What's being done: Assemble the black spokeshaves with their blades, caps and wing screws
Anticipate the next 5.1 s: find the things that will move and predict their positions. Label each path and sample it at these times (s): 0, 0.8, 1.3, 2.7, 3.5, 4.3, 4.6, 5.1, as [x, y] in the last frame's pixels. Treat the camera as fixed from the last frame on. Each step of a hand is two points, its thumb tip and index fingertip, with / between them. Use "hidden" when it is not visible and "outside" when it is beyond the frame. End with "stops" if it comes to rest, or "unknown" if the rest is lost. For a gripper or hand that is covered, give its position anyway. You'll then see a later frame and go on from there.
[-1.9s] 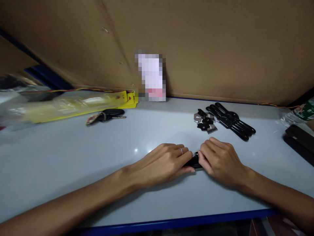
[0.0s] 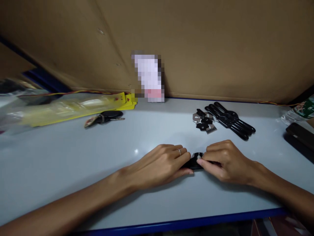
left hand: [194, 171]/[184, 165] [194, 168]/[192, 156] [194, 169]/[183, 165] [193, 170]/[183, 165] [193, 169]/[183, 165] [192, 168]/[184, 166] stops
right hand: [198, 158]/[209, 170] [211, 156]/[203, 161] [209, 163]/[205, 169] [213, 157]/[214, 165] [212, 155]/[210, 161] [211, 157]/[211, 164] stops

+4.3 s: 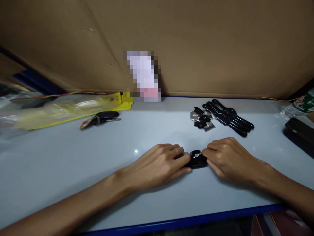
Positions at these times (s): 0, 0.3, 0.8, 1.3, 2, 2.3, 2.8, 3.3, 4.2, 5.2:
black spokeshave: [197, 159] [197, 159] [198, 159] [198, 160] [195, 162] [196, 162] [198, 161] [198, 151] [235, 108] [235, 110]
silver wing screw: [197, 155] [196, 156] [196, 155] [197, 156] [197, 156] [198, 156] [198, 157] [198, 148] [238, 106] [237, 107]
left hand: [191, 166]/[182, 165] [191, 166]/[183, 166] [191, 167]/[182, 167] [191, 166]/[183, 166] [191, 166]/[183, 167] [192, 167]/[183, 167] [193, 168]/[183, 164] [188, 157]/[180, 149] [181, 145]/[184, 142] [181, 146]/[184, 144]
right hand: [210, 155]/[210, 162] [209, 155]/[211, 163] [210, 156]/[211, 164] [209, 153]/[206, 159] [198, 153]/[199, 161] [196, 155]/[199, 159] [217, 129]/[223, 137] [215, 149]/[214, 152] [242, 114]/[242, 115] [235, 130]/[235, 132]

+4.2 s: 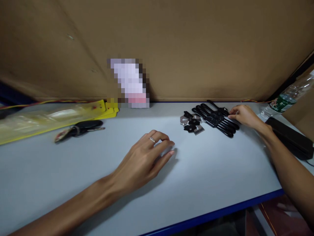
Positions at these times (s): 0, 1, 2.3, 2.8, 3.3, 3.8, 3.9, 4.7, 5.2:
black spokeshave: [211, 121] [211, 121] [187, 161] stops
slotted steel blade: [198, 130] [198, 130] [198, 130] [199, 130] [204, 139] [213, 137] [211, 134] [189, 158] [188, 158]
black spokeshave cap: [189, 128] [189, 128] [189, 128] [189, 128] [193, 134] [191, 138] stops
left hand: [171, 150]/[174, 147] [171, 150]/[174, 149] [180, 166]/[180, 157] [180, 168]/[182, 159] [179, 166]/[182, 159] [178, 166]/[182, 159] [179, 166]/[182, 159] [178, 164]/[172, 163] [178, 166]/[173, 164]
right hand: [229, 116]/[229, 117] [223, 132]/[224, 133] [202, 154]/[207, 158] [205, 130]/[198, 128] [207, 143]/[203, 137] [215, 137]/[215, 136] [212, 133]/[215, 134] [192, 151]/[195, 158] [200, 131]/[197, 131]

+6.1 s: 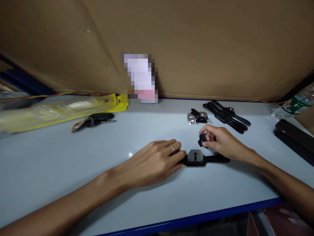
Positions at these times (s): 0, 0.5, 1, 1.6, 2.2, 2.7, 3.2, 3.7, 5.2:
black spokeshave cap: [202, 140] [201, 144] [195, 159] stops
black spokeshave cap: [202, 120] [202, 120] [202, 120] [208, 126] stops
silver wing screw: hidden hidden [209, 121] hidden hidden hidden [200, 147] [201, 138] [189, 154]
left hand: [183, 162]/[182, 160] [183, 162]/[182, 160] [184, 162]/[181, 160] [184, 162]/[180, 160] [183, 161]/[181, 160] [183, 161]/[179, 161] [179, 157]/[180, 160] stops
right hand: [203, 144]/[199, 137] [203, 144]/[201, 145] [196, 153]/[194, 157] [217, 130]/[213, 131] [218, 125]/[209, 121] [224, 132]/[221, 133] [204, 146]/[197, 147] [200, 139]/[197, 141] [191, 152]/[196, 159]

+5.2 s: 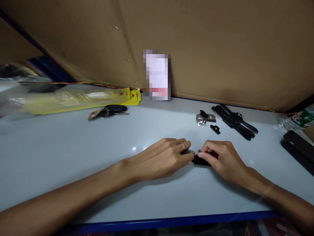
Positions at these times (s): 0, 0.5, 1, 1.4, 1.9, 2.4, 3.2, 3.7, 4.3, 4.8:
left hand: [185, 155]/[185, 160] [186, 156]/[186, 160] [186, 156]/[186, 160] [186, 155]/[187, 160] [186, 156]/[185, 161] [188, 158]/[189, 160] [186, 155]/[186, 161] [188, 157]/[186, 161] [190, 160]/[191, 158] [192, 162]/[197, 152]
right hand: [199, 152]/[203, 159] [199, 151]/[204, 155] [200, 152]/[206, 159] [199, 150]/[203, 158] [205, 150]/[200, 154] [201, 152]/[201, 157] [201, 151]/[200, 155] [203, 157]/[208, 168] [207, 146]/[209, 156] [205, 148]/[214, 162]

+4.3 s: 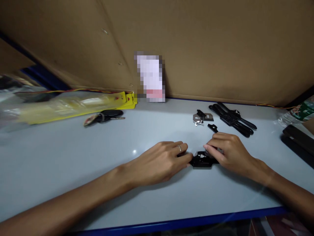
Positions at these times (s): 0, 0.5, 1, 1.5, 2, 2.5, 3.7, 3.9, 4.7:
left hand: [188, 161]/[189, 159] [190, 163]/[195, 153] [190, 164]/[191, 157] [190, 164]/[190, 159] [190, 163]/[193, 155] [190, 163]/[192, 155] [189, 163]/[191, 157] [189, 163]/[189, 158] [190, 160]/[197, 156]
right hand: [205, 145]/[207, 155] [202, 148]/[212, 162] [202, 151]/[209, 163] [200, 155]/[204, 164] [214, 151]/[205, 150] [215, 152]/[201, 153] [209, 163]/[203, 160] [198, 155]/[203, 158] [203, 145]/[205, 150]

